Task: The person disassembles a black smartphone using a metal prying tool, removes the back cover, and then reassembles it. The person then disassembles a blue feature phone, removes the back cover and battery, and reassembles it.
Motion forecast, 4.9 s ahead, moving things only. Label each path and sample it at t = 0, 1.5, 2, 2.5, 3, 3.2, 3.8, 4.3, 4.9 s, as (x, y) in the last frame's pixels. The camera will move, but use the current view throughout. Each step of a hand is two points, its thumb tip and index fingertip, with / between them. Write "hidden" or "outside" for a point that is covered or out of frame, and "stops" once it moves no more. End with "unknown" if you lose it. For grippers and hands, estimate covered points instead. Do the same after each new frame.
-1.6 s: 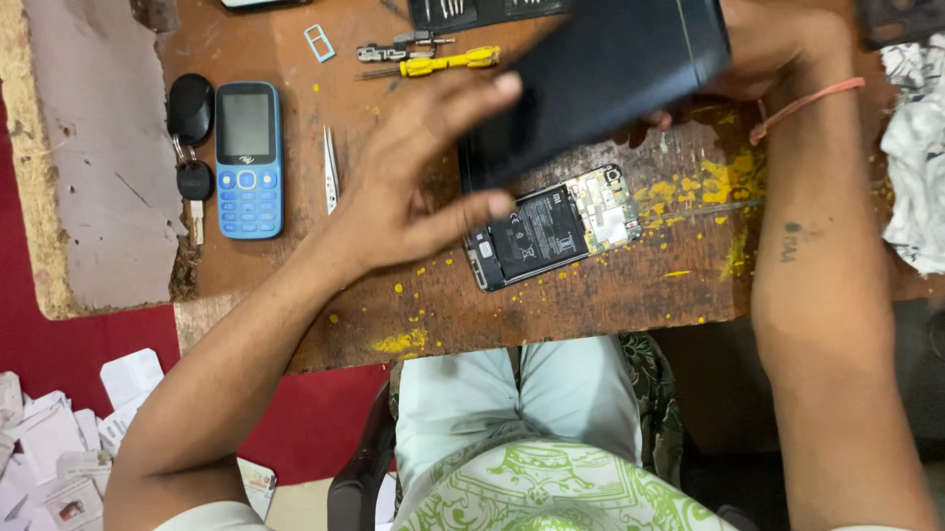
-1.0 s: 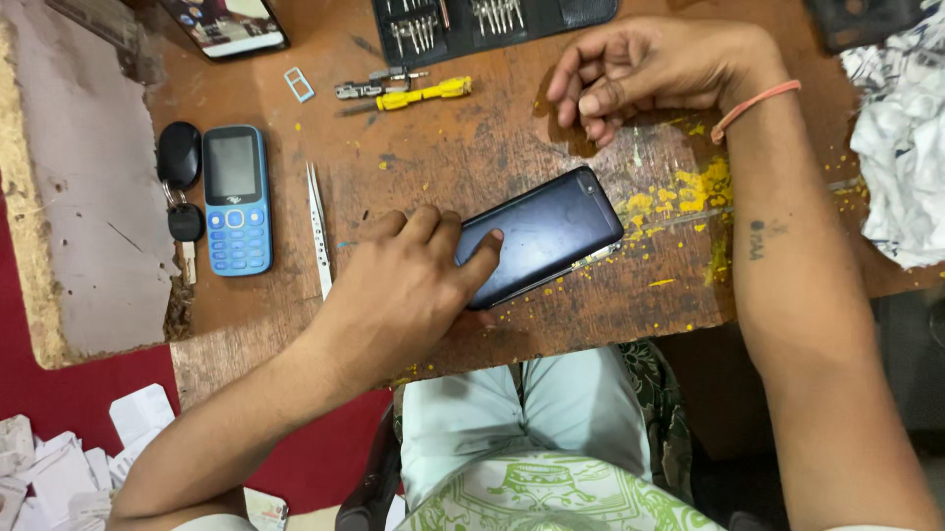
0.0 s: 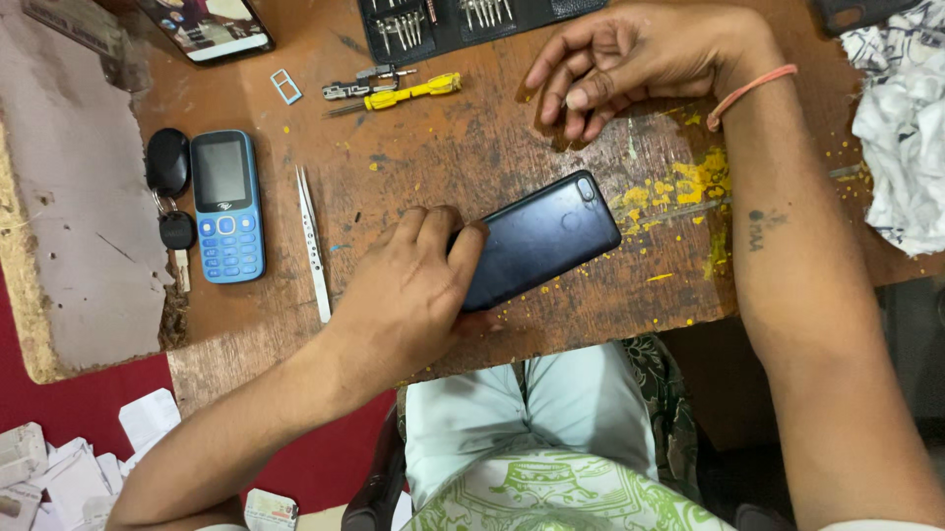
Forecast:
black smartphone back cover: (534, 240) (543, 223) (490, 154) (483, 149) (483, 123) (478, 111) (476, 115) (455, 110) (444, 142)
black smartphone body: hidden hidden (493, 174) (481, 163) (475, 123) hidden hidden hidden hidden
left hand: (481, 324)/(471, 243) (478, 281)/(489, 222) (443, 185)/(435, 158) (441, 200)/(431, 162) (426, 198)/(406, 169) (411, 206)/(402, 182) (439, 199)/(414, 160) (428, 195)/(413, 202) (415, 200)/(442, 189)
right hand: (576, 100)/(532, 88) (595, 131)/(523, 109) (538, 138)/(507, 119) (540, 148)/(506, 117) (506, 142)/(475, 81) (520, 144)/(452, 33) (493, 111)/(466, 78) (483, 169)/(464, 151) (476, 181)/(487, 209)

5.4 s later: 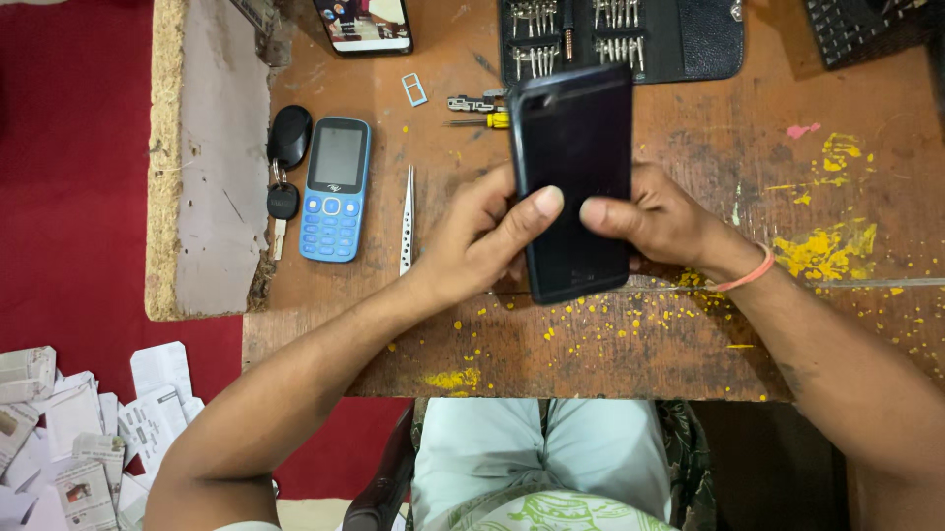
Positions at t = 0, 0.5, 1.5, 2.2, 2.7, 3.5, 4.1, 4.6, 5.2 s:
black smartphone back cover: (576, 183) (598, 246) (622, 271) (611, 321) (605, 326) hidden hidden (552, 255) hidden
black smartphone body: hidden hidden (621, 264) hidden hidden (635, 188) (584, 220) (553, 260) (527, 172)
left hand: (550, 201)/(567, 197) (569, 247)/(559, 254) (590, 307)/(569, 264) (590, 363)/(583, 287) (599, 365)/(577, 304) (619, 299)/(571, 177) (550, 211)/(518, 181) (554, 256)/(517, 248) (483, 147)/(506, 138)
right hand: (594, 206)/(577, 222) (625, 201)/(597, 204) (621, 281)/(654, 265) (601, 341)/(650, 292) (605, 354)/(650, 299) (747, 91)/(631, 114) (590, 213)/(573, 172) (591, 233)/(568, 214) (565, 244)/(532, 169)

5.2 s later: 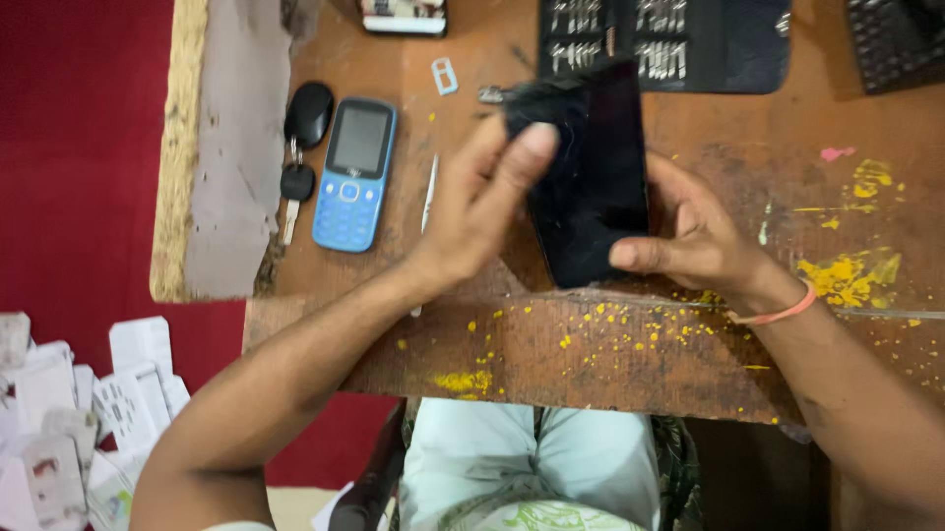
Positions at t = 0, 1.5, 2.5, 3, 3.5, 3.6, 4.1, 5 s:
black smartphone back cover: hidden hidden (610, 117) (599, 109) (637, 137) (636, 145) (634, 232) (621, 251)
black smartphone body: (582, 174) (627, 157) (632, 160) (629, 154) (661, 166) (663, 157) (655, 243) (648, 252)
left hand: (543, 142)/(563, 134) (574, 167)/(581, 138) (581, 183)/(591, 127) (580, 182)/(585, 125) (605, 208)/(639, 125) (616, 213)/(645, 138) (622, 236)/(591, 178) (615, 244)/(578, 173)
right hand: (613, 255)/(583, 170) (625, 206)/(647, 103) (570, 247)/(657, 103) (568, 229)/(660, 101) (588, 230)/(687, 88) (608, 242)/(662, 92) (678, 225)/(579, 161) (668, 212)/(563, 176)

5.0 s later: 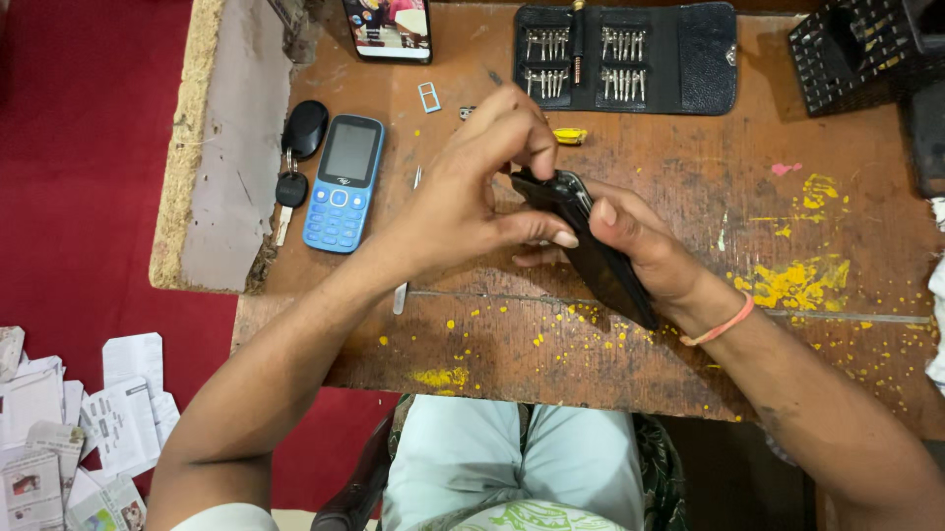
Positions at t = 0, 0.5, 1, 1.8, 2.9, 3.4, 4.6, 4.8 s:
black smartphone back cover: (585, 254) (572, 222) (561, 237) (561, 237) (561, 237) (561, 237) (547, 254) (550, 255)
black smartphone body: (598, 243) (703, 130) (670, 173) stops
metal tweezers: (408, 240) (408, 240) (408, 240) (408, 240) (438, 220) (309, 251) (368, 275) (368, 273)
left hand: (570, 239)/(532, 175) (527, 245)/(503, 206) (443, 208)/(461, 202) (458, 232)/(452, 220) (391, 226)/(423, 179) (364, 236)/(367, 221) (409, 270)/(406, 249) (413, 266)/(408, 247)
right hand: (609, 204)/(527, 185) (735, 72)/(663, 73) (615, 193)/(673, 113) (628, 347)/(669, 242) (626, 334)/(654, 235) (585, 303)/(571, 216) (594, 313)/(563, 223) (595, 314)/(564, 225)

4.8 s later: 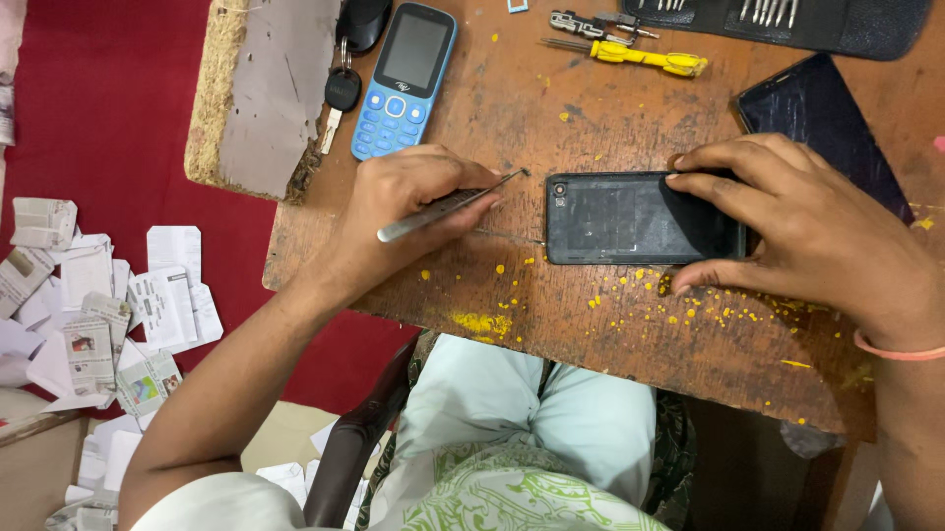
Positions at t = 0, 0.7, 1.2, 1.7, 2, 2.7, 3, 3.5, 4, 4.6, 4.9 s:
metal tweezers: (447, 207) (521, 207) (540, 171) (546, 227) (555, 222) (554, 223) (553, 219) (561, 225) stops
left hand: (490, 204)/(489, 180) (566, 210)/(566, 196) (590, 187)/(580, 175) (588, 230)/(596, 200) (594, 227)/(607, 192) (596, 227)/(593, 195) (596, 226)/(596, 192) (597, 232)/(600, 197) (593, 235)/(591, 207) (598, 232)/(596, 203) (598, 232)/(599, 207)
right hand: (688, 296)/(677, 184) (672, 281)/(680, 179) (674, 283)/(679, 179) (674, 285)/(680, 180) (672, 286)/(680, 181) (671, 285)/(679, 181) (661, 277)/(677, 170) (631, 206)/(642, 168) (632, 194)/(632, 168) (643, 192)/(635, 172) (646, 192)/(635, 172)

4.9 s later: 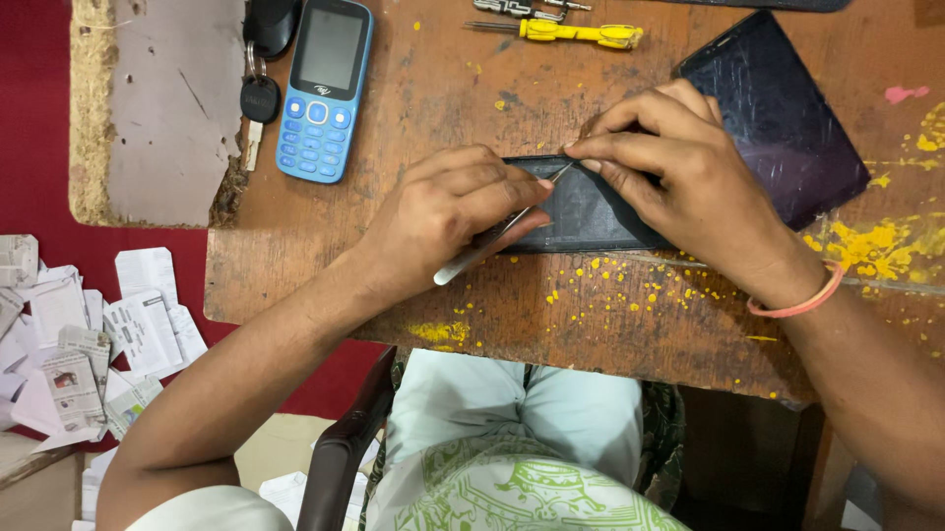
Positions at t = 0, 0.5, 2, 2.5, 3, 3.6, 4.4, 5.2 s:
metal tweezers: (503, 223) (504, 222) (504, 218) (496, 210) (495, 215) (495, 215) (492, 214) (465, 217)
left hand: (541, 223)/(537, 197) (542, 218)/(535, 196) (542, 211)/(538, 185) (536, 197)/(532, 169) (537, 203)/(531, 177) (534, 203)/(528, 178) (533, 204)/(525, 176) (520, 183)/(507, 163)
right hand: (592, 173)/(576, 154) (590, 175)/(575, 155) (579, 160)/(588, 144) stops

